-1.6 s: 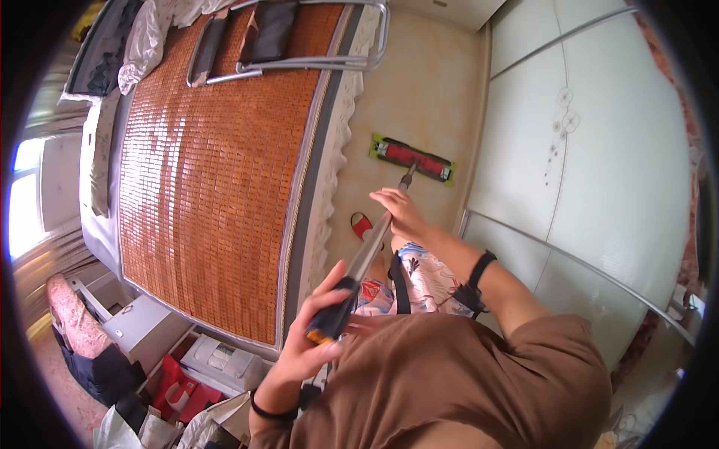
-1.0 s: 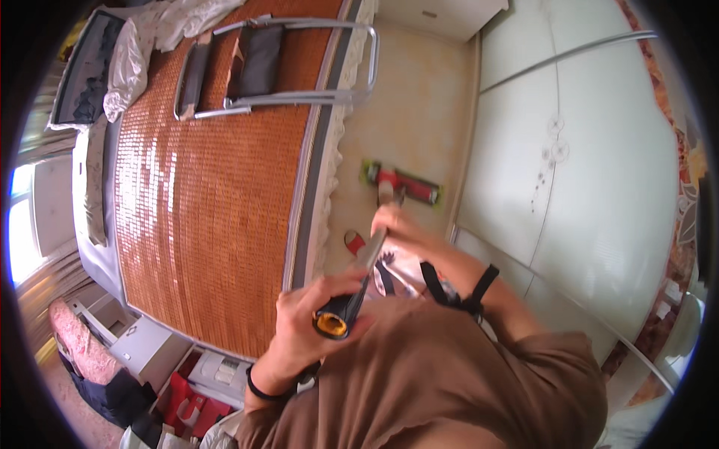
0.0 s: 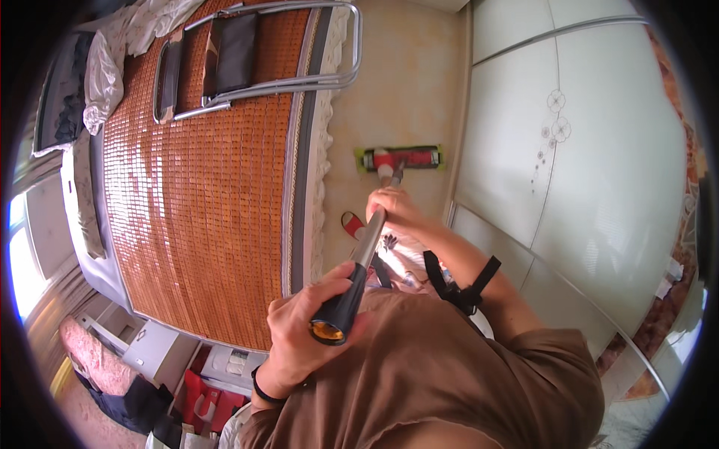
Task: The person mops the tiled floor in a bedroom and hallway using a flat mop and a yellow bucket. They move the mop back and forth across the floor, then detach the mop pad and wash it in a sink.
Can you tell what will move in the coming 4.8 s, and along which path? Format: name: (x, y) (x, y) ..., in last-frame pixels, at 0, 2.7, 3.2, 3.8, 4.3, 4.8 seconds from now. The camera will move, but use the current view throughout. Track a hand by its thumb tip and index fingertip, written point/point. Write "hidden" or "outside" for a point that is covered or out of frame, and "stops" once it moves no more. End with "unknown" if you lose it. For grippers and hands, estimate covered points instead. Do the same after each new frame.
flat mop with red and green head: (395, 180) hidden hidden (378, 196) (387, 181) (359, 201)
right hand: (375, 215)/(377, 211) (378, 150)/(382, 156) (379, 165)/(369, 159) (361, 230)/(356, 221) (338, 205)/(339, 202) (309, 237)/(311, 239)

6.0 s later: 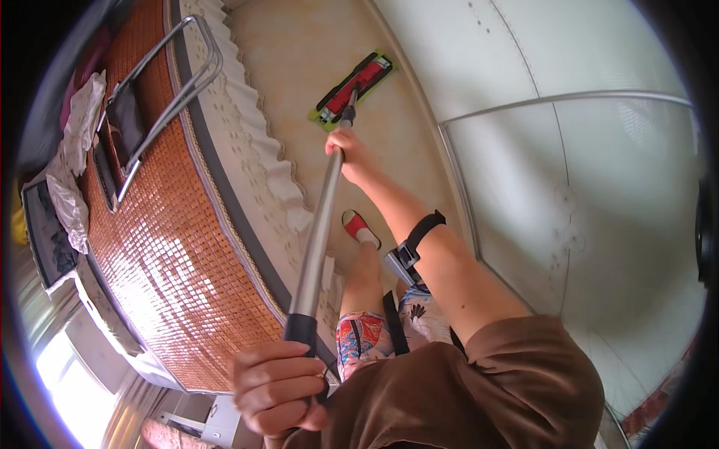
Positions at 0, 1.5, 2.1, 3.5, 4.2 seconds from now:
flat mop with red and green head: (347, 117) (384, 382) (465, 358) (307, 108) (483, 374)
left hand: (333, 403)/(304, 404) outside outside (285, 405)/(289, 382) outside
right hand: (332, 150)/(332, 152) (353, 353)/(348, 354) (425, 346)/(426, 347) (317, 136)/(317, 137) (426, 329)/(427, 332)

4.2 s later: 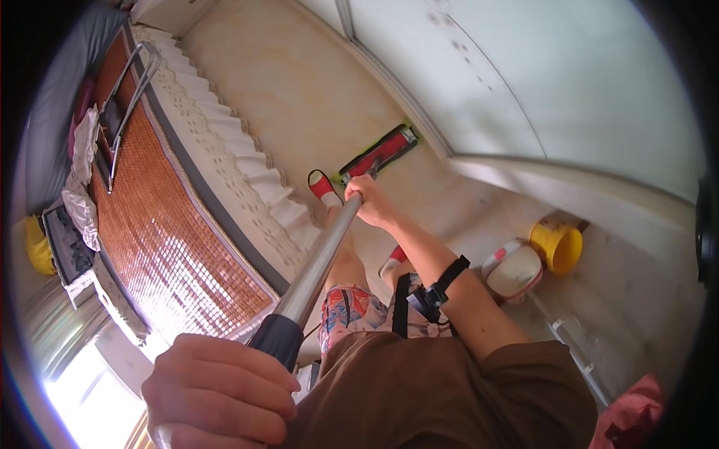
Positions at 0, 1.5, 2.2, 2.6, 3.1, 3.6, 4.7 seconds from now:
flat mop with red and green head: (368, 175) (386, 299) (397, 276) (429, 249) (453, 304) (392, 347) (351, 316)
left hand: outside/(257, 448) outside outside outside outside outside (231, 408)/(224, 388)
right hand: (351, 198)/(351, 199) (374, 315)/(368, 311) (384, 262)/(384, 266) (397, 240)/(397, 240) (424, 290)/(424, 290) (378, 337)/(376, 336) (330, 301)/(329, 302)

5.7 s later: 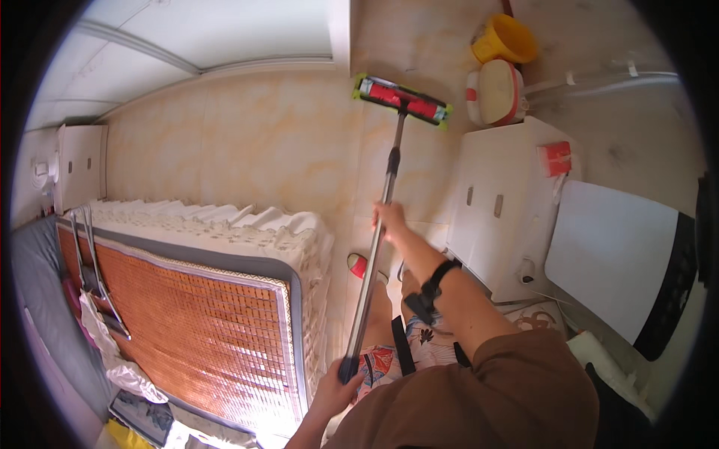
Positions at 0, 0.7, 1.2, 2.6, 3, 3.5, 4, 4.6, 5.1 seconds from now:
flat mop with red and green head: (393, 162) (415, 162) (441, 33) (416, 44) (404, 97) outside (401, 78) outside outside
left hand: (362, 378)/(350, 367) (368, 385)/(358, 375) (450, 153)/(441, 158) (413, 187)/(407, 203) (367, 296)/(360, 295) (455, 39)/(451, 57) (374, 254)/(365, 267) outside unknown
right hand: (373, 204)/(376, 212) (388, 211)/(390, 216) (414, 77)/(414, 80) (397, 96)/(402, 98) (379, 148)/(384, 153) (416, 36)/(418, 36) (376, 123)/(382, 128) (395, 11)/(394, 13) outside

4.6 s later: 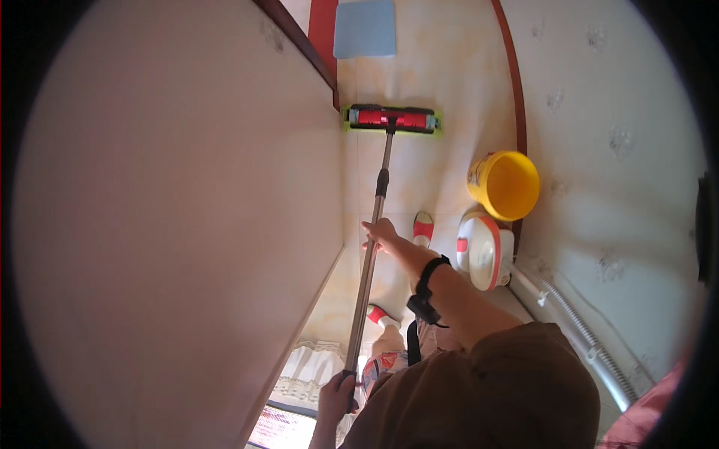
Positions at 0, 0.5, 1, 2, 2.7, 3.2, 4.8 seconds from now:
flat mop with red and green head: (382, 183) (371, 97) (343, 38) (476, 33) (328, 26) outside outside
left hand: (348, 380)/(347, 374) (244, 336)/(181, 325) (318, 37)/(189, 26) unknown
right hand: (367, 229)/(367, 230) (364, 161)/(355, 157) (328, 117)/(327, 113) (442, 119)/(441, 110) (323, 106)/(318, 105) (385, 79)/(383, 74) (367, 82)/(365, 79)

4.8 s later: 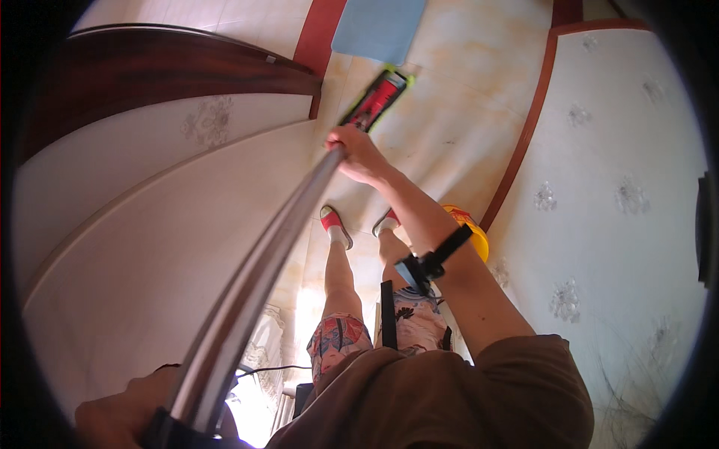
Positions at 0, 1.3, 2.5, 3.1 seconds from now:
flat mop with red and green head: (351, 130) (317, 119) (382, 275) (324, 273)
right hand: (332, 152)/(331, 149) (293, 143)/(295, 137) (363, 234)/(357, 240) (302, 288)/(304, 293)

